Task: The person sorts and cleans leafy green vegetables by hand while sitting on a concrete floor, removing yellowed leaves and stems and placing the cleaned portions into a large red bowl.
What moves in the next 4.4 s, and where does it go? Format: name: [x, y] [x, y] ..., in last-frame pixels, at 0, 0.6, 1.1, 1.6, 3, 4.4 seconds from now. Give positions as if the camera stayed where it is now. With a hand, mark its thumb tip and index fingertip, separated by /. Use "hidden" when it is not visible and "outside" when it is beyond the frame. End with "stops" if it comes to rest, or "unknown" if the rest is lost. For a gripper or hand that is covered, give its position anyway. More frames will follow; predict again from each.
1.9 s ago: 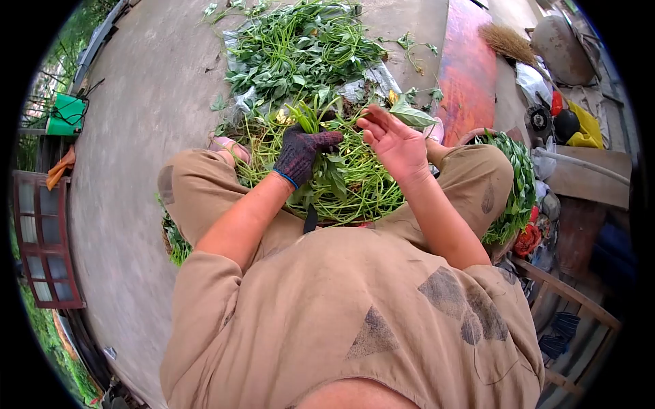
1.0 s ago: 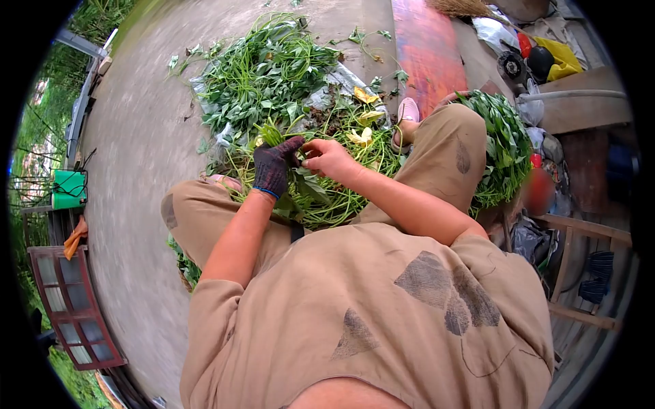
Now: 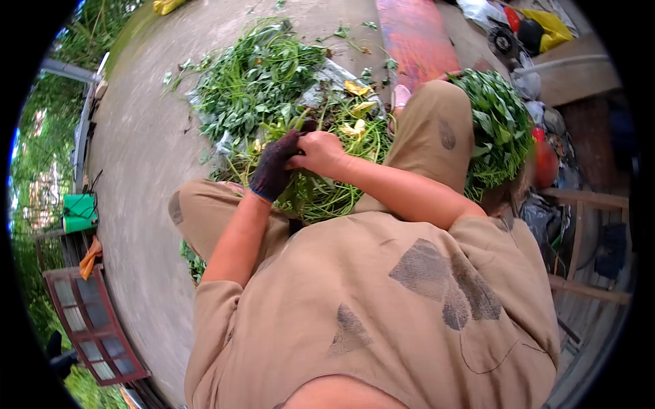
bunch of trimmed leaf stalks: [290, 155] [398, 93] [486, 167] hidden hidden hidden
small leafy vine sprig: [390, 66] [390, 66] [390, 66] [390, 66] [381, 67] [290, 102]
left hand: [294, 147]/[300, 136] [385, 106]/[371, 73] [302, 124]/[307, 122] [304, 155]/[294, 144] [285, 130]/[292, 140] [252, 120]/[267, 106]
right hand: [287, 169]/[301, 154] [397, 82]/[397, 78] [479, 175]/[477, 179] [478, 184]/[474, 196] [387, 69]/[387, 66] [303, 103]/[282, 80]

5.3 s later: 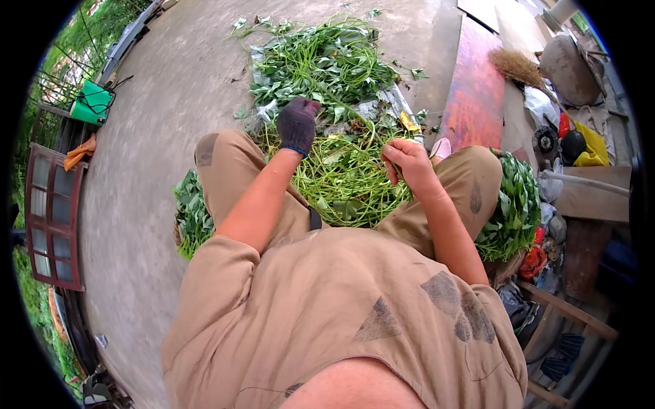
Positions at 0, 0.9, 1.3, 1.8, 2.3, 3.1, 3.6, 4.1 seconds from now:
small leafy vine sprig: [368, 141] [352, 135] [316, 133] [303, 97] hidden hidden hidden hidden
large tangle of leafy vines: [322, 70] [322, 70] [322, 70] [322, 70] [322, 70] [320, 63] [319, 128] [352, 151]
bunch of trimmed leaf stalks: hidden hidden hidden [264, 76] [262, 74] [256, 69] [250, 103] [271, 123]
left hand: [316, 104]/[316, 109] [273, 88]/[279, 91] [314, 102]/[319, 98] [256, 52]/[275, 54] [270, 54]/[275, 80] [266, 57]/[280, 69] [254, 78]/[268, 84] [279, 100]/[290, 105]
right hand: [385, 147]/[384, 160] [379, 162]/[385, 156] [320, 130]/[316, 134] [307, 91]/[303, 100] [337, 92]/[327, 80] [344, 66]/[343, 68] [323, 178]/[308, 156] [423, 149]/[428, 147]

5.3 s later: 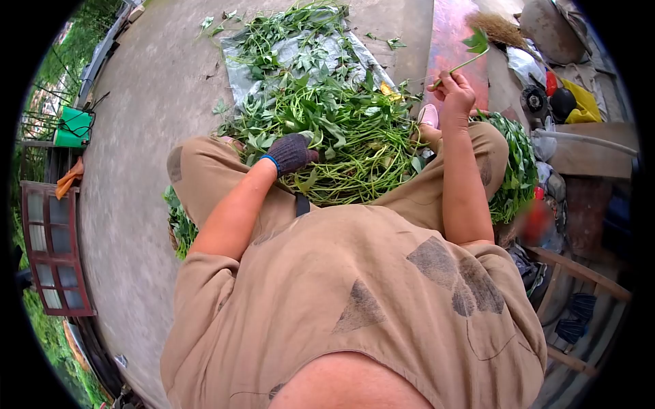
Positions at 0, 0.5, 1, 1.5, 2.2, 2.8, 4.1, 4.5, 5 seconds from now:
bunch of trimmed leaf stalks: [302, 162] [318, 143] [289, 129] [289, 134] [306, 149] [295, 139] [299, 140] [276, 129] [304, 124]
single leaf on a stalk: [463, 61] [336, 134] hidden hidden hidden hidden hidden hidden hidden
long leafy vine: hidden hidden hidden hidden hidden hidden [363, 107] [426, 32] [323, 102]
left hand: [316, 155]/[306, 151] [338, 140]/[338, 131] [306, 117]/[310, 125] [303, 119]/[306, 123] [322, 140]/[325, 144] [314, 123]/[314, 128] [317, 135]/[321, 133] [281, 104]/[287, 103] [313, 98]/[324, 92]
right hand: [443, 72]/[441, 75] [339, 140]/[346, 148] [365, 111]/[369, 106] [358, 117]/[363, 118] [373, 130]/[375, 122] [332, 171]/[309, 154] [365, 95]/[366, 94] outside [332, 109]/[329, 112]

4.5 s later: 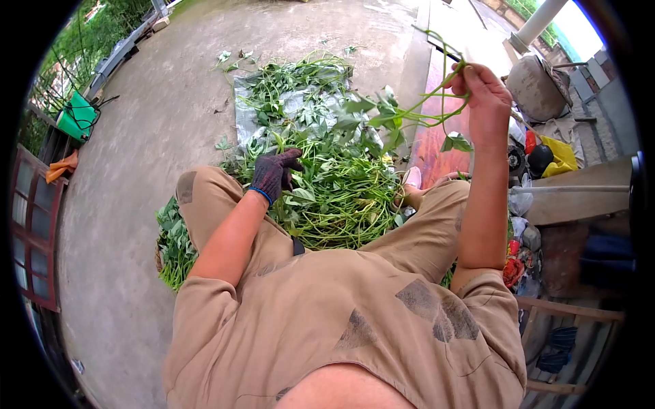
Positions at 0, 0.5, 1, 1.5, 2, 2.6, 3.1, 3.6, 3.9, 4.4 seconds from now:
bunch of trimmed leaf stalks: [287, 174] [314, 173] [303, 176] [303, 169] [315, 186] [290, 172] [289, 178] [308, 170] [302, 168] [322, 187]
long leafy vine: [425, 110] [334, 157] [340, 149] [350, 149] [336, 164] [353, 144] [362, 131] [330, 165] [331, 160] [341, 164]
left hand: [295, 152]/[299, 153] [326, 152]/[335, 149] [319, 156]/[322, 161] [318, 151]/[315, 157] [328, 161]/[329, 172] [306, 153]/[304, 160] [286, 142]/[287, 146] [331, 163]/[325, 169] [323, 156]/[321, 159] [335, 164]/[339, 168]
right hand: [469, 69]/[456, 66] [341, 164]/[338, 166] [353, 164]/[350, 167] [361, 152]/[357, 162] [345, 195]/[344, 186] [367, 175]/[367, 172] [380, 166]/[375, 168] [350, 182]/[347, 187] stops

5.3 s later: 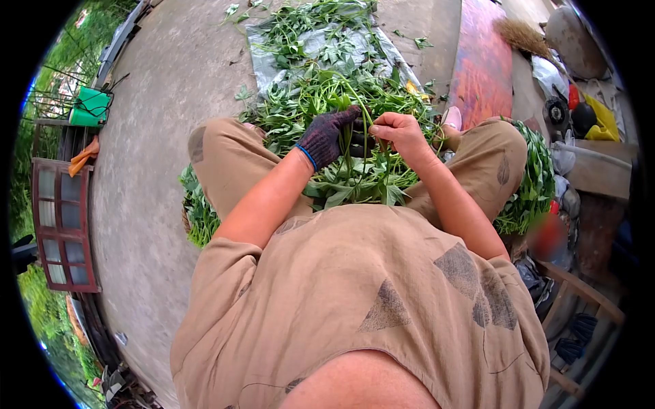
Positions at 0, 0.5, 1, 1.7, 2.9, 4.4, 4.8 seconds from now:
bunch of trimmed leaf stalks: [345, 138] [348, 143] [338, 143] [344, 145] [262, 93] [293, 87] [276, 91]
long leafy vine: [363, 110] [367, 109] [369, 113] [383, 116] hidden hidden hidden
branching leafy vine: hidden hidden hidden hidden [325, 158] [364, 30] outside
left hand: [352, 107]/[366, 114] [357, 127]/[367, 121] [358, 120]/[355, 124] [373, 132]/[368, 137] [239, 67]/[251, 53] [304, 75]/[305, 76] [283, 73]/[285, 75]
right hand: [372, 128]/[372, 131] [376, 129]/[376, 132] [377, 130]/[377, 133] [390, 118]/[388, 114] [323, 178]/[325, 174] [384, 39]/[380, 42] outside

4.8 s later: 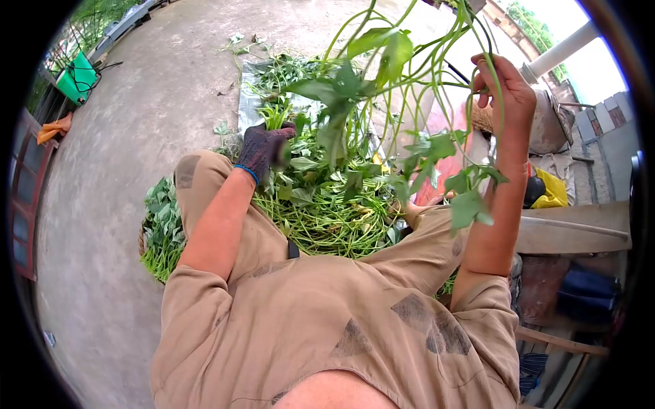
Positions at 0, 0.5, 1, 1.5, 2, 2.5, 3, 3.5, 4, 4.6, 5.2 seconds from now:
bunch of trimmed leaf stalks: [276, 143] [274, 153] [276, 144] [312, 178] [294, 194] [305, 197] [316, 188] [286, 156] [291, 150] [291, 152] [327, 179]
branching leafy vine: [414, 66] [376, 113] [384, 134] [368, 158] [354, 191] [347, 181] [353, 176] [360, 178] hidden hidden hidden
long thin green stem: hidden hidden hidden hidden hidden hidden hidden hidden [377, 149] [377, 154] [337, 120]
left hand: [288, 129]/[288, 130] [286, 137]/[291, 134] [294, 130]/[293, 130] [340, 175]/[337, 179] [318, 191]/[313, 193] [327, 196]/[323, 196] [334, 178]/[339, 173] [289, 139]/[300, 138] [310, 148]/[308, 139] [308, 141]/[306, 152] [344, 176]/[342, 175]
right hand: [482, 63]/[474, 54] [409, 141]/[403, 139] [403, 168]/[401, 163] [382, 191]/[383, 184] [375, 245]/[370, 230] [334, 201]/[342, 182] [353, 183]/[354, 187] [370, 198]/[379, 177] [387, 178]/[387, 160] [387, 176]/[384, 159] [347, 125]/[336, 113]

